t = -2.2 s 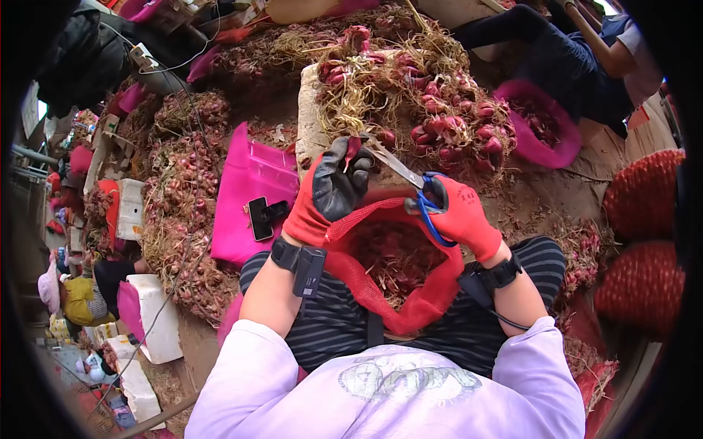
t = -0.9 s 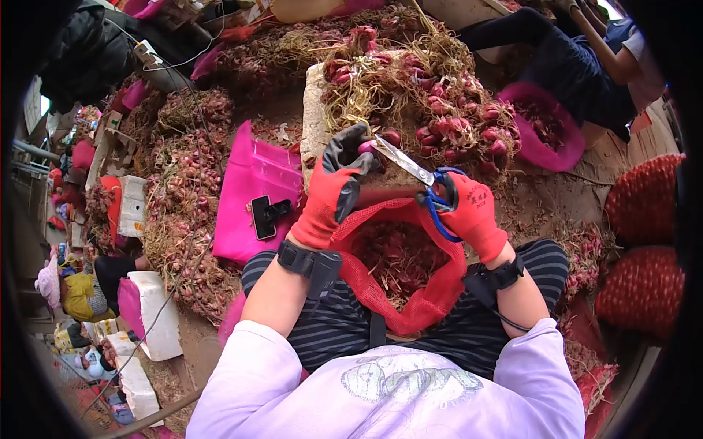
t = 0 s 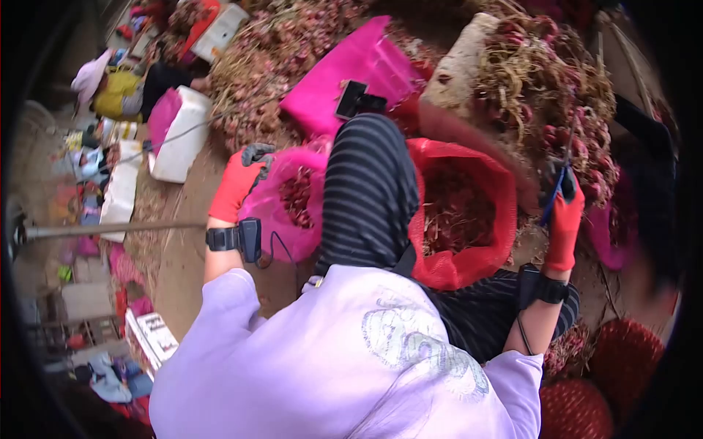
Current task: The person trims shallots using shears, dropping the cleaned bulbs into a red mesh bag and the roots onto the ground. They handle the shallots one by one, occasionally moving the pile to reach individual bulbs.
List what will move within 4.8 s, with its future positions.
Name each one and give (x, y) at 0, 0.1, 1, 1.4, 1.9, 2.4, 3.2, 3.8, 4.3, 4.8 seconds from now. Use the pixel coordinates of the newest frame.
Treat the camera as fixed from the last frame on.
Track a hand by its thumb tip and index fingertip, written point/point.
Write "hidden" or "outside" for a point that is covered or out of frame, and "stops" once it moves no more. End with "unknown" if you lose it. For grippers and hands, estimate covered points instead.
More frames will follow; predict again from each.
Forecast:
blue-handled shears: (565, 167) (549, 170) (524, 155) (491, 219) (566, 204) (533, 146) (511, 126) (575, 167) (575, 164) (558, 160)
shallot with dry stem: hidden hidden hidden hidden hidden (479, 88) (464, 85) (498, 97) (538, 162) (542, 152)
left hand: (267, 161)/(271, 152) (259, 200)/(264, 193) (394, 115)/(402, 109) (435, 145)/(432, 135) (474, 128)/(466, 104) (481, 93)/(475, 85) (474, 79)/(470, 89) (502, 98)/(504, 103) (526, 170)/(542, 165) (534, 150)/(540, 147)
right hand: (549, 180)/(550, 169) (539, 184)/(540, 171) (518, 180)/(527, 170) (499, 234)/(508, 220) (567, 218)/(574, 210) (531, 152)/(523, 165) (510, 133)/(504, 152) (565, 183)/(556, 179) (557, 164)/(554, 167) (547, 168)/(547, 160)

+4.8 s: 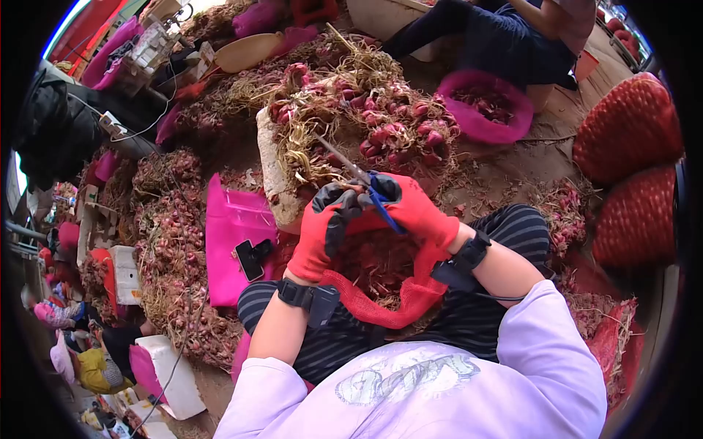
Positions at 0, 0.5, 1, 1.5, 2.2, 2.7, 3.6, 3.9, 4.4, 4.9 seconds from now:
blue-handled shears: (367, 182) (363, 195) (377, 170) (378, 171) (403, 150) (379, 174) (365, 186) (361, 187) (410, 151) (372, 191)
shallot with dry stem: (354, 191) (347, 205) (357, 197) (367, 195) (340, 186) (320, 180) (345, 197) (353, 204) (369, 219) (369, 208)
left hand: (349, 196)/(352, 186) (346, 204)/(343, 202) (348, 207)/(352, 192) (354, 200)/(355, 185) (343, 221)/(337, 196) (314, 188)/(317, 176) (341, 191)/(352, 199) (364, 215)/(357, 201) (373, 231)/(375, 239) (355, 218)/(360, 206)
right hand: (364, 200)/(362, 192) (370, 210)/(371, 184) (369, 194)/(374, 179) (372, 190)/(371, 179) (394, 166)/(390, 156) (378, 194)/(379, 183) (362, 208)/(363, 198) (359, 211)/(359, 198) (395, 164)/(388, 164) (377, 215)/(374, 209)

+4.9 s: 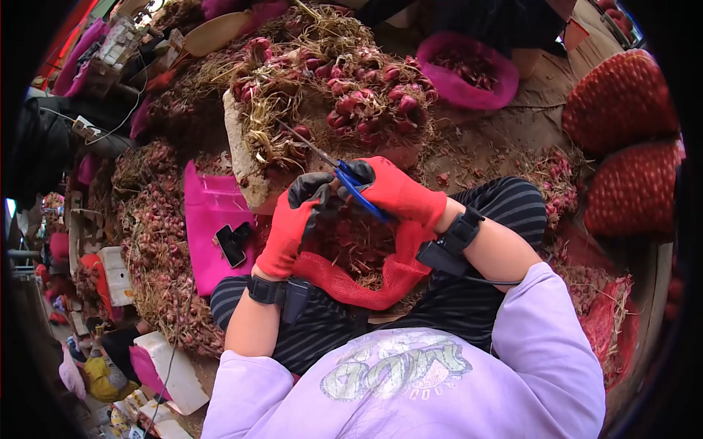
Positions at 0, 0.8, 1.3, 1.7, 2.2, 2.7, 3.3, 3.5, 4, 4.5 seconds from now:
blue-handled shears: (336, 166) (357, 143) (351, 159) (356, 148) (347, 174) (349, 175) (348, 174) (352, 174) (350, 160) (359, 150)
shallot with dry stem: (335, 184) (328, 177) (330, 178) (330, 180) (271, 161) (292, 173) (286, 172) (287, 171) (329, 180) (336, 178)
left hand: (321, 196)/(327, 183) (315, 176)/(326, 162) (318, 179)/(330, 170) (320, 183)/(339, 178) (255, 165)/(274, 161) (274, 179)/(282, 169) (269, 169)/(278, 163) (271, 172)/(283, 167) (328, 191)/(331, 177) (325, 187)/(329, 188)
right hand: (343, 192)/(340, 186) (355, 162)/(347, 162) (347, 185)/(349, 183) (352, 175)/(349, 180) (339, 201)/(357, 180) (350, 194)/(363, 170) (349, 191)/(361, 167) (353, 191)/(364, 169) (349, 188)/(344, 177) (350, 159)/(346, 170)

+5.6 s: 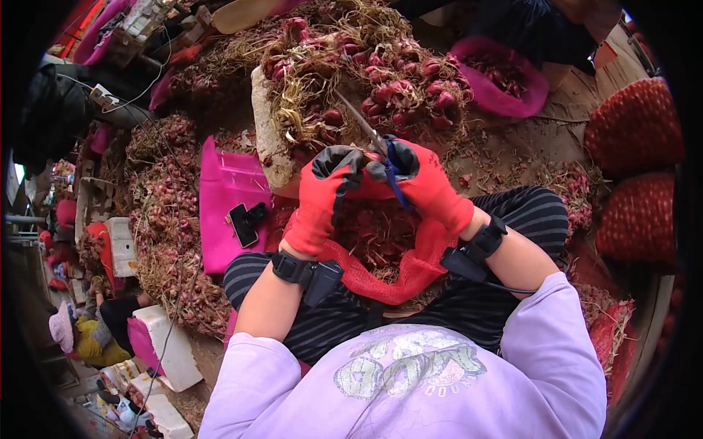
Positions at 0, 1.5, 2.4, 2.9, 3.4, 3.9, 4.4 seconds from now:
blue-handled shears: (386, 151) (386, 152) (393, 145) (382, 146) (410, 127) (392, 129) (411, 121)
left hand: (354, 164)/(354, 154) (365, 164)/(365, 157) (370, 168)/(372, 149) (373, 180)/(369, 152) (373, 168)/(381, 153) (373, 176)/(373, 152) (370, 165)/(372, 145)
right hand: (373, 170)/(373, 154) (375, 171)/(381, 147) (389, 159)/(386, 139) (381, 166)/(384, 144) (392, 151)/(389, 141) (381, 154)/(386, 133) (397, 149)/(391, 140)

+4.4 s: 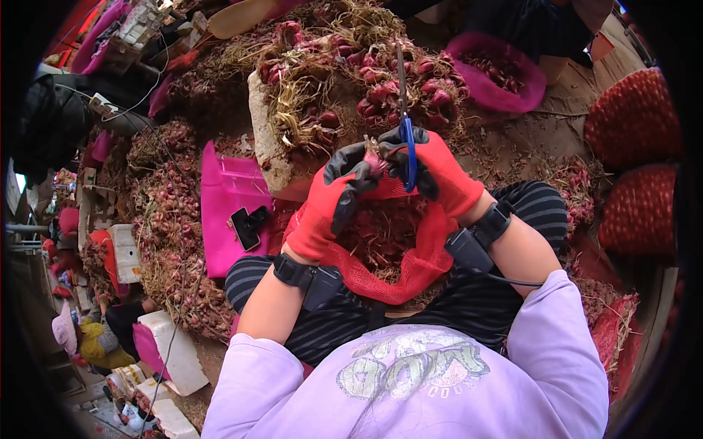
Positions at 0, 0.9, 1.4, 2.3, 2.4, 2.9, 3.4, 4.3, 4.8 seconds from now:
blue-handled shears: (405, 121) (394, 130) (394, 126) (365, 166) (379, 147) (375, 139) (358, 173) (375, 195) (373, 180)
shallot with dry stem: (373, 164) (369, 166) (353, 153) (355, 176) (359, 171) (362, 177) (361, 230) (257, 292) hidden
left hand: (365, 166)/(367, 146) (366, 170)/(373, 165) (351, 164)/(352, 141) (353, 187)/(361, 171) (361, 179)/(368, 158) (351, 182)/(356, 157) (347, 230)/(360, 211) (241, 294)/(256, 271) (234, 301)/(225, 294)
right hand: (392, 150)/(386, 140) (380, 164)/(377, 151) (381, 152)/(383, 140) (372, 178)/(374, 160) (371, 165)/(371, 152) (370, 173)/(366, 160) (369, 184)/(369, 165) (390, 209)/(386, 183) (385, 198)/(386, 166)

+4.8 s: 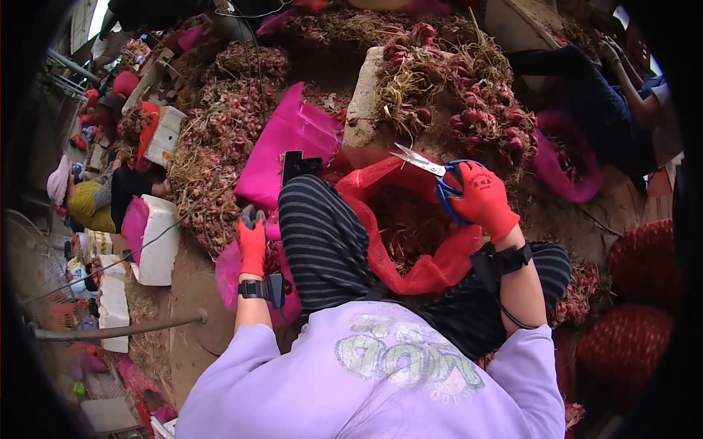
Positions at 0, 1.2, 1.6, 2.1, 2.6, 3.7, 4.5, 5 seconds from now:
blue-handled shears: (443, 172) (480, 130) (436, 113) (432, 109) (435, 127) (416, 98) (431, 135) (419, 134)
shallot bunch with dry stalks: (402, 106) (420, 77) (406, 93) (403, 102) (406, 103) (391, 117) (388, 106) (385, 107)
left hand: (259, 214)/(254, 205) (406, 75)/(408, 79) (394, 113)/(394, 104) (390, 102)/(397, 101) (409, 133)/(386, 117) (386, 125)/(396, 118) (380, 123)/(389, 102) (375, 117)/(382, 112)
right hand: (445, 190)/(457, 168) (480, 150)/(489, 135) (440, 129)/(437, 117) (432, 126)/(430, 121) (434, 141)/(431, 138) (411, 115)/(408, 108) (432, 142)/(427, 149) (420, 137)/(417, 157)

